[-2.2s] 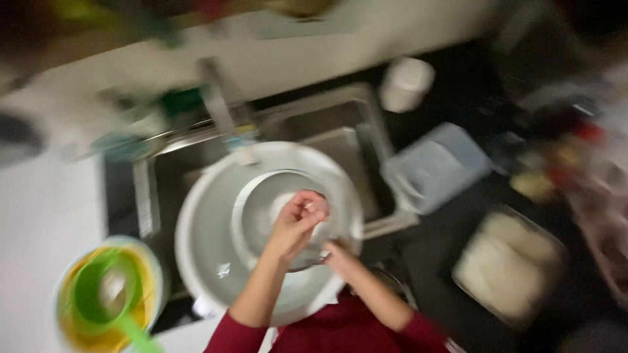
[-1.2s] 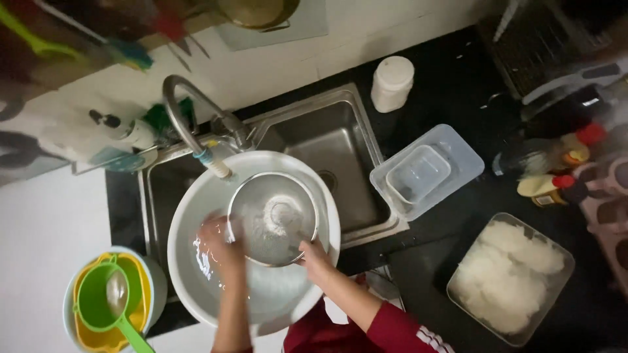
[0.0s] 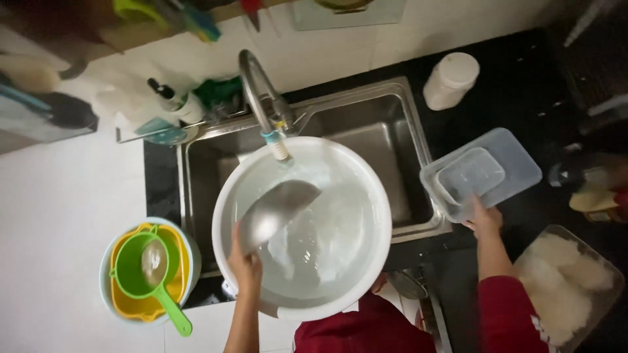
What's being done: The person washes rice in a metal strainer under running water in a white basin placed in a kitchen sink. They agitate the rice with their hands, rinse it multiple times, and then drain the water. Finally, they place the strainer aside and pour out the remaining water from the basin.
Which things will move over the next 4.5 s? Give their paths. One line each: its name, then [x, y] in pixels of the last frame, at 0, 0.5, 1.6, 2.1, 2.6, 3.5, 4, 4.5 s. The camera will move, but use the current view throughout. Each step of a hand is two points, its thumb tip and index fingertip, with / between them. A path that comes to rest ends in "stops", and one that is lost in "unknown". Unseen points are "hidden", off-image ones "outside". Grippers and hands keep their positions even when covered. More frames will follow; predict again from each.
metal mesh strainer bowl: [277, 212] [262, 222] [316, 198] [481, 174] [492, 178] stops
nested clear plastic containers: [479, 175] [486, 162] [478, 167] [495, 177] [465, 191] stops
green handled sieve: [144, 265] [144, 265] [144, 265] [144, 265] [144, 265] [141, 260] [124, 262] [266, 196]
left hand: [250, 250]/[237, 223] [241, 268]/[224, 234] [296, 239]/[299, 237] [446, 195]/[435, 190] [466, 195]/[444, 197] [178, 283]/[147, 295] [157, 290]/[135, 294] [254, 263]/[246, 245]
right hand: [471, 191]/[480, 204] [477, 194]/[480, 190] [471, 198]/[482, 191] [477, 211]/[485, 209] [480, 224]/[475, 219] [406, 234]/[436, 222] [334, 248]/[364, 226] [302, 274]/[290, 255]

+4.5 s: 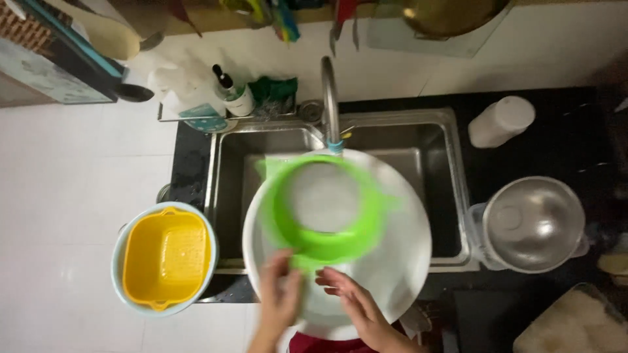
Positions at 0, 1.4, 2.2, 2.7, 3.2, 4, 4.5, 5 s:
green handled sieve: [324, 208] [441, 152] [446, 166] [442, 173] [441, 170] [453, 172] stops
left hand: [296, 273]/[289, 254] [255, 267]/[251, 257] [249, 273]/[252, 268] [240, 284]/[245, 280] [245, 284]/[249, 282] stops
right hand: [344, 294]/[329, 271] [420, 207]/[424, 202] [418, 218]/[424, 215] [416, 226]/[421, 218] [418, 227]/[419, 218] [422, 227]/[424, 223] stops

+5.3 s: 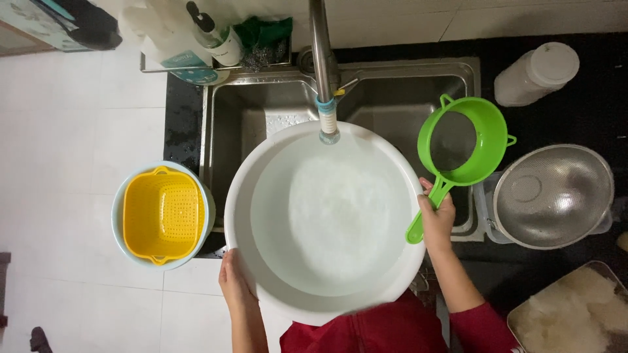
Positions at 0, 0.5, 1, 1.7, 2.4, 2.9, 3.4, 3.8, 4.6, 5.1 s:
right hand: [421, 198]/[423, 196] [422, 198]/[424, 195] [423, 196]/[425, 192] [423, 196]/[425, 191] [423, 195]/[425, 190] [423, 194]/[424, 185] stops

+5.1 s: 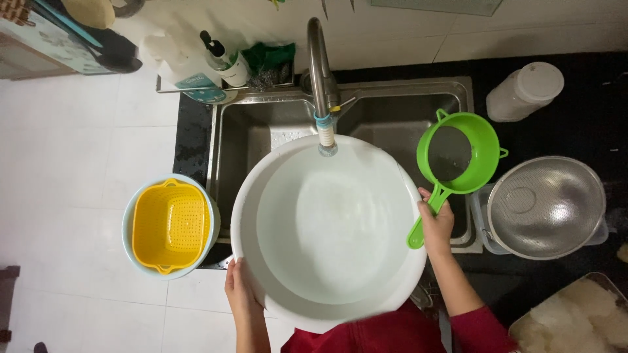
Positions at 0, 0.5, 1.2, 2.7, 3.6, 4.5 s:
left hand: [240, 260]/[247, 256] [241, 260]/[249, 255] [243, 260]/[250, 254] [248, 258]/[254, 252] [249, 255]/[254, 251] [259, 251]/[257, 245]

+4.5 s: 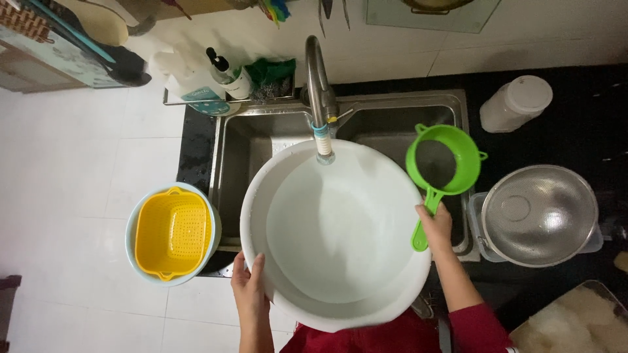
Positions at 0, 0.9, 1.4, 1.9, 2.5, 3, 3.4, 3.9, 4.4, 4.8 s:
green handled sieve: [444, 160] [433, 176] [422, 182] [425, 173] [398, 191] [398, 193] [401, 193] [400, 192] [397, 195] [386, 197]
large white plastic basin: [336, 235] [314, 242] [302, 246] [302, 246] [310, 243] [315, 237] [321, 236] [330, 233] [340, 232] [332, 226]
left hand: [259, 255]/[257, 250] [233, 254]/[231, 245] [220, 257]/[218, 244] [222, 257]/[220, 244] [230, 253]/[227, 239] [238, 247]/[238, 234] [248, 242]/[245, 228] [261, 236]/[259, 221] [277, 230]/[275, 211] [278, 216]/[274, 203]
right hand: [419, 207]/[422, 199] [407, 227]/[411, 216] [399, 230]/[402, 221] [418, 216]/[415, 214] [403, 236]/[406, 229] [404, 238]/[411, 226] [406, 237]/[409, 232] [406, 235]/[408, 232] [413, 241]/[407, 225] [389, 234]/[393, 237]

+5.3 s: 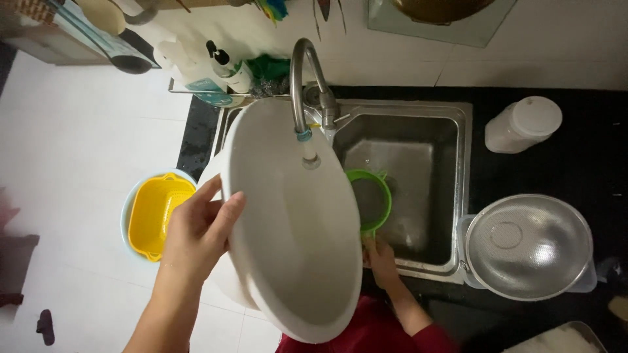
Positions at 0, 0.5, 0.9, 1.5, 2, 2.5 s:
green handled sieve: [367, 201] [360, 204] [357, 203] [357, 205] [391, 188] [417, 168]
large white plastic basin: [289, 221] [293, 214] [289, 215] [284, 217] [273, 227] [303, 230]
left hand: [240, 196]/[238, 186] [271, 183]/[248, 165] [270, 185]/[249, 168] [268, 189]/[249, 171] [183, 231]/[188, 217] [219, 261]/[226, 254]
right hand: [366, 238]/[365, 248] [357, 238]/[357, 259] [353, 238]/[354, 258] [352, 239]/[355, 262] [374, 228]/[384, 230] [401, 212]/[405, 220]

